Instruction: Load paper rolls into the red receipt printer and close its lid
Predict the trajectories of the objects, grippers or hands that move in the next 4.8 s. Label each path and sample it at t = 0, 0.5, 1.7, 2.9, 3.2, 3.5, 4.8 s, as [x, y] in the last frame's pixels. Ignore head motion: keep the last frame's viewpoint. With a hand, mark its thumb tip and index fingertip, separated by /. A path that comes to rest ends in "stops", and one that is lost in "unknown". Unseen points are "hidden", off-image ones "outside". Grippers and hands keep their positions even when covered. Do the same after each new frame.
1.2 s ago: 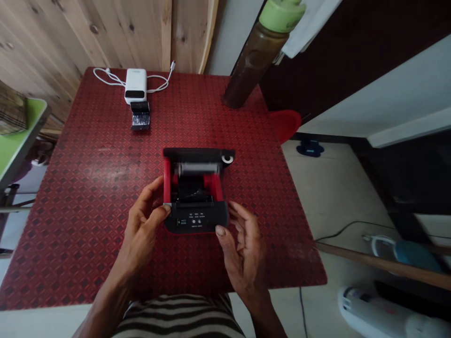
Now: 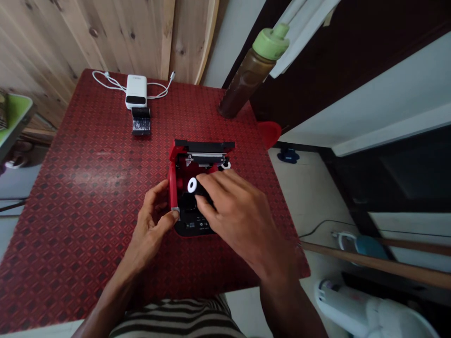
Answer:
black paper roll with white end: [199, 188] [247, 218] [229, 209] stops
black paper roll with white end: [225, 166] [225, 166] [226, 168] [189, 191] [193, 190] stops
left hand: [180, 207]/[171, 182] [177, 207]/[170, 181] [175, 211]/[172, 181] [174, 212]/[171, 181] [174, 212]/[171, 181] [175, 211]/[171, 181] [185, 194]/[174, 175]
right hand: [202, 189]/[193, 191] [246, 224]/[243, 208] [218, 177]/[221, 163] [194, 183]/[186, 188] [205, 186]/[183, 190] [204, 199]/[197, 211] [217, 218]/[206, 209]

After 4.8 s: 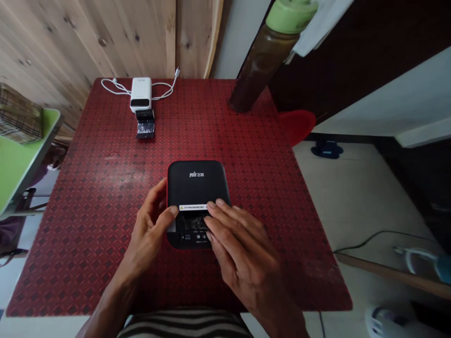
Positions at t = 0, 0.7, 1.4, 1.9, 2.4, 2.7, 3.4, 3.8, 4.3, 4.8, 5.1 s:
black paper roll with white end: [235, 219] [235, 219] [235, 219] [235, 219] [235, 219] [235, 219] [235, 219] [235, 219] [243, 219] [214, 215] [189, 199]
black paper roll with white end: [193, 196] [193, 196] [193, 196] [193, 196] [188, 198] [189, 195] [229, 176] stops
left hand: [180, 202]/[173, 180] [170, 216]/[168, 186] [170, 222]/[167, 190] [172, 221]/[168, 189] [169, 224]/[167, 191] [165, 224]/[167, 191] [162, 220]/[166, 189] [161, 219]/[167, 190] [164, 219]/[167, 191] stops
right hand: [215, 230]/[202, 220] [230, 234]/[242, 203] [237, 236]/[247, 209] [237, 221]/[226, 212] [189, 194]/[180, 193] [194, 194]/[187, 195] [220, 179]/[223, 173] [238, 190]/[235, 174] [242, 222]/[232, 209] [219, 215]/[207, 213] [198, 197]/[189, 201]

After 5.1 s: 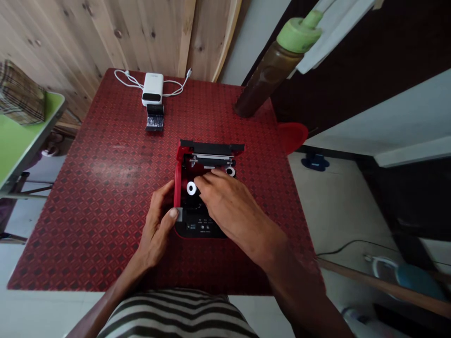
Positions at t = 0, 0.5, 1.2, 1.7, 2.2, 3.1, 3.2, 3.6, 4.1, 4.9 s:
left hand: [174, 206]/[176, 182] [175, 207]/[176, 181] [167, 196]/[170, 178] [183, 165]/[182, 169] [184, 195]/[178, 173] [179, 207]/[177, 182] [179, 207]/[177, 182] [179, 207]/[177, 182] [178, 208]/[176, 182] [175, 211]/[175, 185]
right hand: [204, 188]/[194, 192] [200, 186]/[191, 191] [209, 199]/[200, 209] [218, 222]/[209, 223] [217, 219]/[205, 220] [219, 236]/[234, 215] [219, 234]/[233, 213] [219, 234]/[231, 212] [229, 235]/[236, 212] [198, 186]/[189, 187]

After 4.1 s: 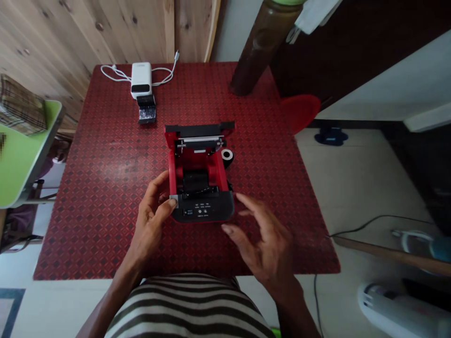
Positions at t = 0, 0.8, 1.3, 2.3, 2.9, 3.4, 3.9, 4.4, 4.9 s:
black paper roll with white end: [196, 180] [190, 173] [277, 195] [234, 194] stops
black paper roll with white end: [227, 157] [227, 157] [227, 157] [227, 157] [274, 152] [195, 174] [192, 173] [190, 179] [195, 177]
right hand: [226, 218]/[232, 194] [193, 174]/[185, 175] [266, 202]/[268, 184] [250, 179]/[241, 168] [260, 163]/[263, 144] [205, 177]/[196, 180] [200, 172]/[192, 176] [198, 172]/[188, 176] [200, 186]/[195, 196]

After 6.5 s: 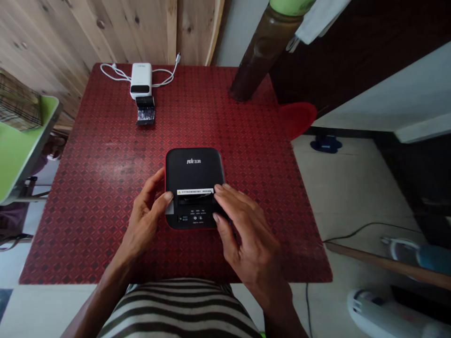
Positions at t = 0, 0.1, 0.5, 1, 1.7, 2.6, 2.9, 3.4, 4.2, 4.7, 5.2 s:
black paper roll with white end: [230, 200] [230, 200] [230, 200] [230, 200] [230, 200] [230, 200] [230, 200] [230, 200] [240, 203] [187, 180] [188, 183]
black paper roll with white end: [192, 180] [192, 180] [192, 180] [192, 180] [187, 180] [259, 148] [225, 161] stops
left hand: [170, 190]/[168, 171] [167, 197]/[166, 173] [170, 200]/[167, 175] [172, 201]/[169, 174] [168, 204]/[167, 176] stops
right hand: [220, 213]/[210, 194] [228, 217]/[225, 195] [220, 226]/[243, 199] [220, 225]/[236, 201] [187, 177]/[181, 180] [252, 152]/[263, 143] [216, 165]/[221, 159] [239, 191]/[231, 185] [235, 209]/[234, 196] [199, 181]/[188, 184] [194, 173]/[186, 178]

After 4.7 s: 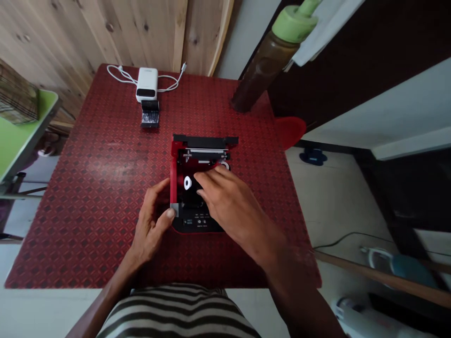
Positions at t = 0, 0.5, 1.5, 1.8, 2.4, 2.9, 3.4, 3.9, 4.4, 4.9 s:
left hand: [173, 207]/[171, 180] [173, 206]/[171, 181] [171, 138]/[181, 137] [178, 174]/[172, 157] [181, 188]/[175, 169] [176, 205]/[172, 180] [177, 201]/[173, 178] [177, 202]/[175, 178] [174, 205]/[173, 179] [173, 205]/[171, 180]
right hand: [203, 186]/[192, 188] [197, 178]/[188, 182] [213, 205]/[199, 209] [207, 211]/[198, 212] [205, 209]/[198, 209] [226, 227]/[235, 208] [221, 230]/[228, 208] [221, 228]/[226, 208] [211, 191]/[197, 188] [194, 183]/[185, 183]

